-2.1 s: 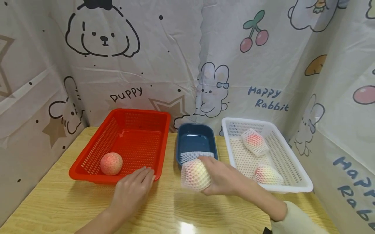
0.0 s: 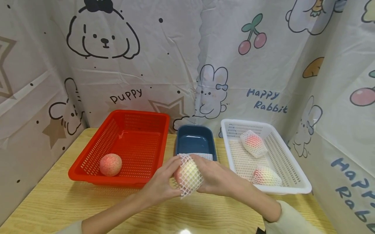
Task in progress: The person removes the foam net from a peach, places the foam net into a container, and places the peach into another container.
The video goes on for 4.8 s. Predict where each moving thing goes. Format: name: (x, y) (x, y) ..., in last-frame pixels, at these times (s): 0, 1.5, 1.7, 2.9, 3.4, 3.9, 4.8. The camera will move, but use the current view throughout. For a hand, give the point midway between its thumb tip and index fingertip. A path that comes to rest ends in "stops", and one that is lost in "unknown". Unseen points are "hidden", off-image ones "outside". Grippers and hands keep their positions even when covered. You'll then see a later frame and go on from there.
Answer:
yellow-pink peach: (187, 174) (167, 162) (165, 162) (149, 162) (147, 162) (143, 161) (139, 159)
white foam net: (190, 175) (189, 154) (190, 152) (191, 140) (191, 141) (190, 147) (192, 150)
left hand: (183, 175) (167, 163) (166, 162) (150, 161) (148, 161) (145, 160) (140, 159)
right hand: (185, 170) (191, 153) (192, 150) (195, 137) (195, 139) (194, 143) (193, 152)

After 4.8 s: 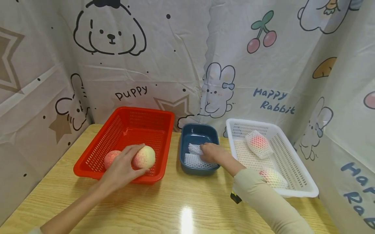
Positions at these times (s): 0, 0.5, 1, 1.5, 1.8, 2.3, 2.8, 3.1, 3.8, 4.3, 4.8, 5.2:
yellow-pink peach: (144, 157) (143, 156) (141, 157) (140, 160) (140, 162) stops
right hand: (197, 151) (198, 152) (199, 153) (200, 153) (199, 152) (199, 150) (198, 148) (199, 148) (201, 147) (203, 146) (192, 146) (176, 151)

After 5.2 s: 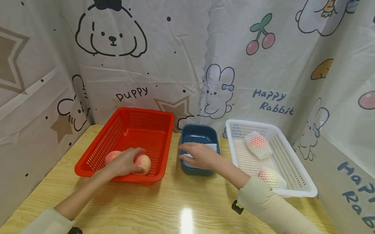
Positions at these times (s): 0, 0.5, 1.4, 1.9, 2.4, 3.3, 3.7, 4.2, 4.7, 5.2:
left hand: (144, 160) (144, 157) (180, 155) (197, 162) (210, 172) (231, 183) (237, 186) (239, 185) (241, 181) (242, 182)
right hand: (176, 151) (171, 156) (202, 151) (214, 150) (225, 149) (241, 157) (246, 160) (250, 163) (251, 167) (251, 174)

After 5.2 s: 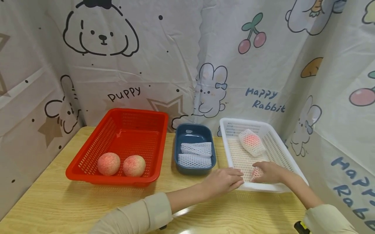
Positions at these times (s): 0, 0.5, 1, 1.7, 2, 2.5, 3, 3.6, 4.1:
yellow-pink peach: (262, 174) (261, 174) (261, 174) (260, 166) (258, 162) (256, 156) (250, 153) (242, 155) (229, 162)
white foam net: (260, 174) (260, 174) (260, 174) (260, 166) (259, 162) (256, 156) (251, 153) (243, 155) (232, 163)
left hand: (236, 180) (237, 180) (237, 179) (237, 179) (237, 179) (233, 174) (217, 163) (201, 162) (190, 164)
right hand: (246, 171) (248, 174) (248, 174) (248, 166) (245, 161) (243, 155) (237, 153) (229, 154) (217, 160)

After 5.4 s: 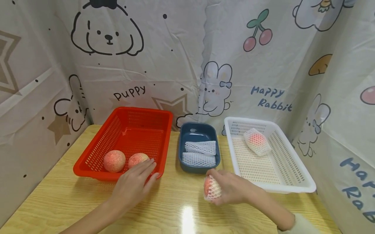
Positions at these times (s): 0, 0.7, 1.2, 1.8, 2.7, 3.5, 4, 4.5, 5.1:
yellow-pink peach: (214, 188) (209, 195) (207, 199) stops
white foam net: (214, 189) (209, 196) (207, 199) (205, 200) (204, 200) (204, 198) stops
left hand: (155, 168) (148, 169) (147, 170) (142, 173) stops
right hand: (205, 186) (200, 193) (198, 197) (197, 197) (194, 199) (195, 196) (196, 194) (199, 190) (202, 187)

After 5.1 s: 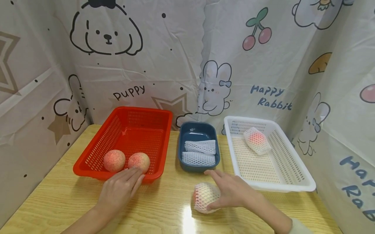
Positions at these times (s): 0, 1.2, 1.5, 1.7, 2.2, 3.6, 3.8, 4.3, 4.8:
yellow-pink peach: (206, 197) (205, 197) (204, 198) (204, 198) (204, 196) (197, 183) (194, 183) (192, 180) (180, 168)
white foam net: (207, 197) (205, 197) (205, 198) (205, 198) (204, 196) (198, 183) (197, 183) (195, 181) (195, 166)
right hand: (201, 186) (198, 190) (197, 194) (197, 197) (197, 194) (191, 182) (190, 181) (188, 178) (192, 163)

